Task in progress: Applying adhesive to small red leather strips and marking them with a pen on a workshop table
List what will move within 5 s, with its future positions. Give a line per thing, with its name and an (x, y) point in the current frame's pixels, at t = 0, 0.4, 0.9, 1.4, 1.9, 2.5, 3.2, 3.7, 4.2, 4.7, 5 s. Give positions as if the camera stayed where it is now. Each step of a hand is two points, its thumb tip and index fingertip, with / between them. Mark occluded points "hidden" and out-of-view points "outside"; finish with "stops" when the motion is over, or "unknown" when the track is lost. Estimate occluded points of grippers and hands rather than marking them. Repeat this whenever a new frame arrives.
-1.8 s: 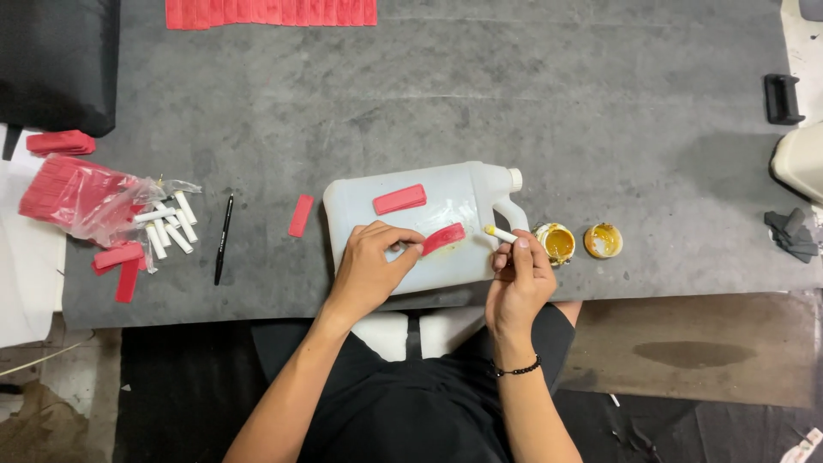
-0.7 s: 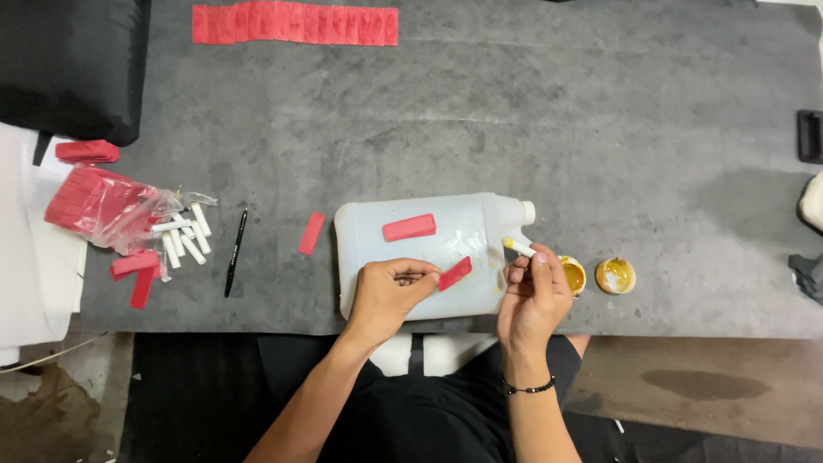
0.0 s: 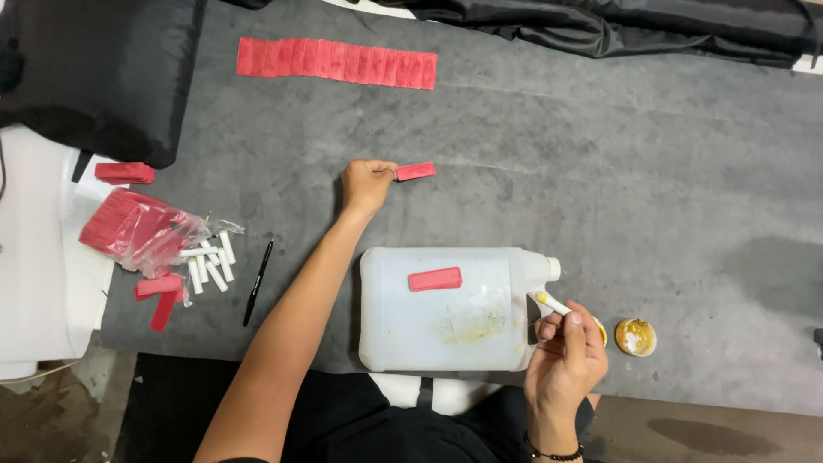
white glue applicator stick: (554, 304) (559, 307) (603, 339) (612, 352) (638, 357) (682, 387) (491, 336) (473, 334) (481, 333) (458, 340) (459, 338)
red leather strip: (435, 279) (435, 279) (437, 277) (477, 325) (478, 329) (476, 326) stops
left hand: (388, 173)/(398, 168) (374, 170)/(378, 160) (424, 294)/(422, 270) (472, 346)/(468, 318) (459, 333)/(460, 318) (454, 334)/(456, 323) (434, 324)/(445, 316) (426, 323)/(441, 315) (425, 321)/(440, 315) (418, 319)/(435, 314) (418, 318)/(434, 314)
right hand: (575, 316)/(567, 307) (581, 319)/(574, 310) (621, 349)/(622, 340) (619, 353)/(619, 349) (647, 356)/(646, 353) (704, 402)/(700, 391) (495, 337)/(495, 329) (482, 336)/(480, 330) (492, 337)/(489, 330) (469, 340)/(465, 334) (471, 338)/(467, 332)

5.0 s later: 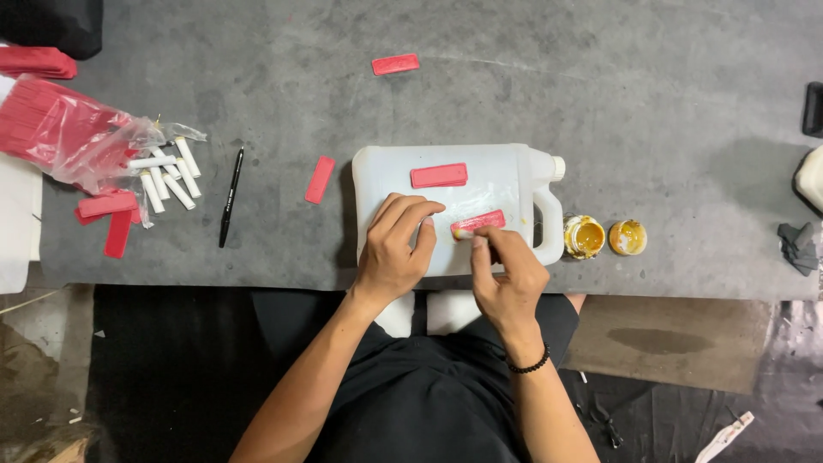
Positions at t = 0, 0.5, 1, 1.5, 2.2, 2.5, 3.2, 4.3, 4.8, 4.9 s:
white glue applicator stick: (468, 234) (477, 230) (474, 227) (478, 235) (491, 235) (515, 228) (489, 237) (612, 245) (617, 260) (611, 263)
right hand: (482, 233)/(477, 227) (491, 229)/(485, 225) (485, 229)/(478, 225) (491, 237)/(485, 231) (504, 243)/(498, 236) (528, 234)/(525, 229) (494, 241)/(492, 238) (617, 245)/(618, 239) (623, 262)/(623, 259) (621, 266)/(619, 262)

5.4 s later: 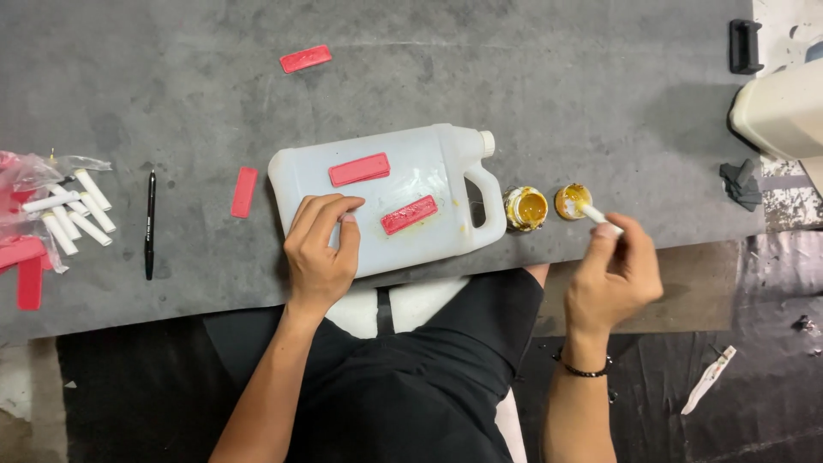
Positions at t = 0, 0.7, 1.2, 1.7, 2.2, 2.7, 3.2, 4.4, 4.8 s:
white glue applicator stick: (599, 217) (521, 209) (435, 200) (407, 210) (436, 200) (431, 218) (425, 218) (433, 200) (394, 237)
right hand: (608, 222)/(610, 216) (535, 211)/(535, 201) (443, 201)/(440, 195) (414, 211)/(409, 203) (445, 201)/(439, 197) (438, 222)/(434, 218) (434, 219)/(430, 214) (446, 200)/(442, 196) (401, 240)/(396, 238)

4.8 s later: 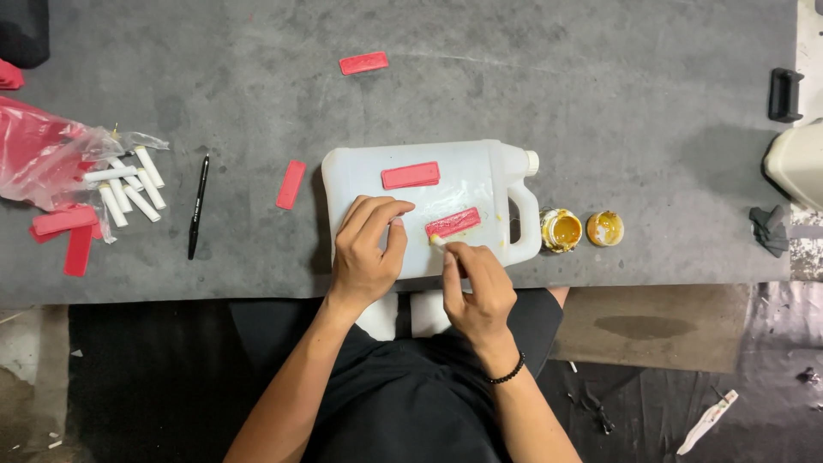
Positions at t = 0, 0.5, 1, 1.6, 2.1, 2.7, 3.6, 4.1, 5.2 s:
white glue applicator stick: (441, 244) (443, 224) (438, 226) (471, 226) (445, 239) (439, 246) (503, 252) (517, 251) (514, 234)
left hand: (393, 214)/(412, 206) (391, 215)/(410, 206) (391, 217)/(411, 208) (392, 216)/(411, 208) (392, 215)/(411, 207) (396, 216)/(416, 210) (419, 238)/(428, 229) (430, 236)/(433, 236) (424, 243)/(429, 238)
right hand: (448, 248)/(443, 245) (457, 226)/(449, 221) (447, 230)/(442, 224) (485, 231)/(479, 224) (455, 243)/(450, 237) (444, 251)/(439, 247) (522, 260)/(518, 251) (535, 257)/(530, 247) (532, 241)/(530, 230)

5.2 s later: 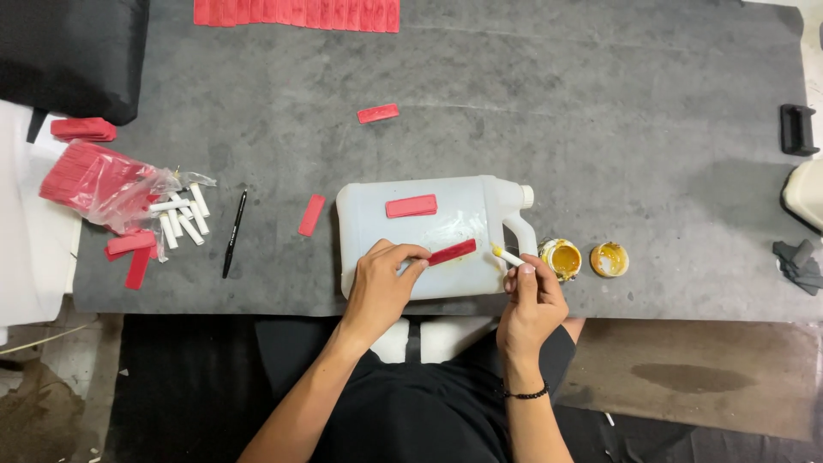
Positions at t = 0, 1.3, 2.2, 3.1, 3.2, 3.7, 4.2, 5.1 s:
white glue applicator stick: (511, 258) (519, 253) (515, 225) (571, 274) (585, 280) (582, 262) (604, 265) (665, 283)
red leather strip: (451, 252) (466, 262) (388, 129) stops
red leather strip: (411, 206) (411, 206) (411, 206) (434, 235) (440, 245) (450, 250) stops
left hand: (423, 263)/(428, 259) (441, 271)/(436, 264) (344, 132)/(354, 127) (422, 249)/(421, 230) (429, 259)/(427, 237) (427, 256)/(426, 244) stops
right hand: (528, 265)/(526, 255) (536, 262)/(533, 252) (533, 231)/(528, 225) (587, 285)/(587, 274) (603, 291)/(602, 283) (589, 260)/(591, 256) (613, 267)/(610, 262) (686, 294)/(687, 289)

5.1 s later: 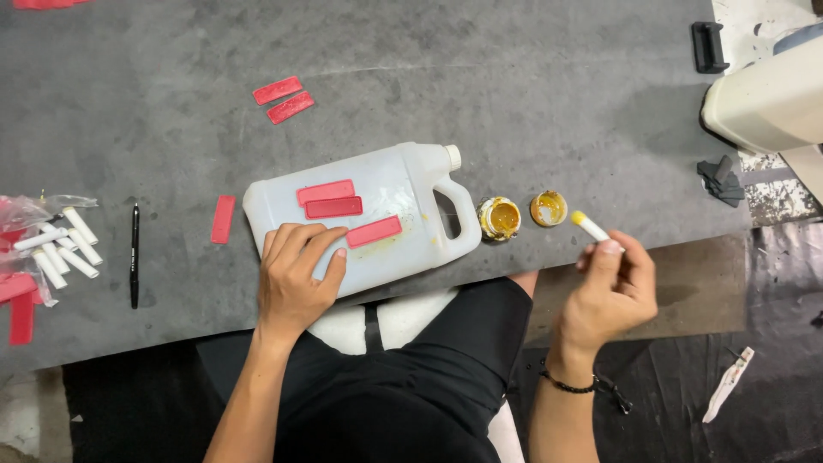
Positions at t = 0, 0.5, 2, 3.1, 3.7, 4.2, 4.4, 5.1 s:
white glue applicator stick: (594, 229) (377, 235) (367, 239) (377, 250) (362, 249) (369, 237) (364, 242) (348, 245)
left hand: (341, 246)/(345, 233) (337, 249)/(341, 244) (314, 240)/(323, 238) (315, 239)/(325, 239) (316, 239)/(324, 239) (305, 236)/(316, 228) stops
right hand: (614, 237)/(615, 232) (389, 235)/(384, 229) (381, 239)/(377, 238) (390, 260)/(390, 257) (371, 250)/(369, 245) (380, 238)/(377, 237) (375, 242)/(371, 240) (360, 244)/(353, 243)

